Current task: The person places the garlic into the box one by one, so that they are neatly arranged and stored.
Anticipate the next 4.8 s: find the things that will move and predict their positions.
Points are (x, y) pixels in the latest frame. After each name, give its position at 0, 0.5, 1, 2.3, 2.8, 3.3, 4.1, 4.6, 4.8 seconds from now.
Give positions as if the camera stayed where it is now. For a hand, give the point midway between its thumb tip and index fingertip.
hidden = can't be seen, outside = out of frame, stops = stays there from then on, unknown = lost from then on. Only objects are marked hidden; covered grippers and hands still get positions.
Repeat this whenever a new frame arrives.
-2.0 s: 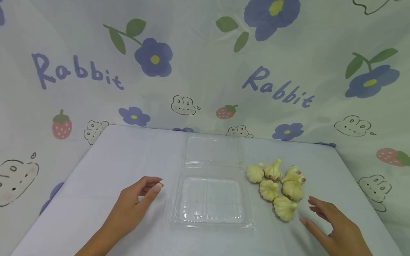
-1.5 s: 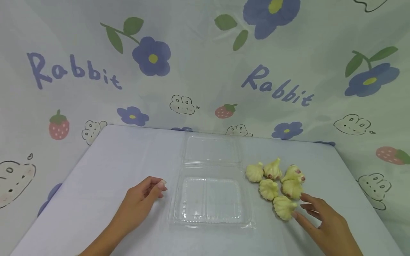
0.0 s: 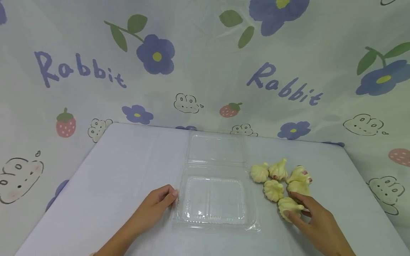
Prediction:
white garlic bulb: (289, 209) (289, 209) (291, 211) (289, 210) (289, 210) (288, 210) (288, 209) (286, 205) (284, 201)

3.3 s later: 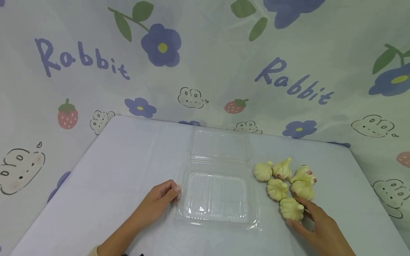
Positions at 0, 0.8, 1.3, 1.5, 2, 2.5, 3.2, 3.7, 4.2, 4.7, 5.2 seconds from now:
white garlic bulb: (291, 210) (292, 209) (290, 205) (288, 202) (274, 197) (256, 187) (218, 184) (203, 180) (206, 184) (204, 177) (197, 176)
right hand: (288, 212) (290, 213) (290, 210) (288, 208) (274, 201) (255, 191) (215, 185) (200, 181) (203, 186) (201, 179) (195, 178)

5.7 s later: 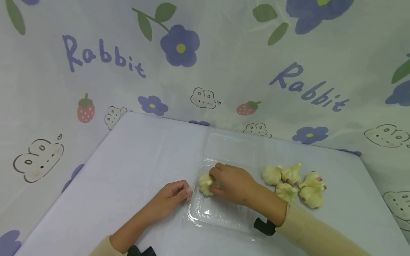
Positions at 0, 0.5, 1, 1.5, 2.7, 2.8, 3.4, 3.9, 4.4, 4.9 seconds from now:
right hand: (207, 186) (207, 185) (207, 184) (207, 184) (211, 181) (212, 181) (222, 178) (231, 177) (246, 179) (263, 182)

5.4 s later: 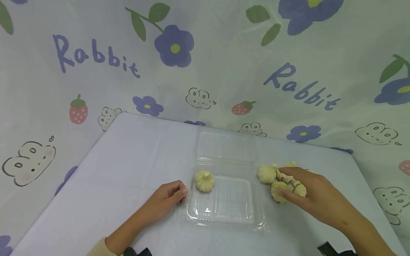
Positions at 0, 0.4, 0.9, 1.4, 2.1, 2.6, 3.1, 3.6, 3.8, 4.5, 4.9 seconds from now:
right hand: (276, 183) (289, 189) (313, 197) (317, 197) (312, 196) (310, 196) stops

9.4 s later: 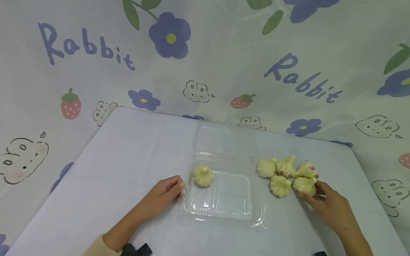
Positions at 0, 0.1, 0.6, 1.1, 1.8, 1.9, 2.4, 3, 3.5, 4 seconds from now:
white garlic bulb: (304, 186) (304, 186) (306, 187) (307, 187) (309, 185) (309, 184) (306, 181) (296, 182) (282, 184) (268, 185)
right hand: (307, 188) (307, 189) (308, 189) (310, 190) (312, 189) (312, 189) (308, 186) (297, 186) (282, 189) (269, 190)

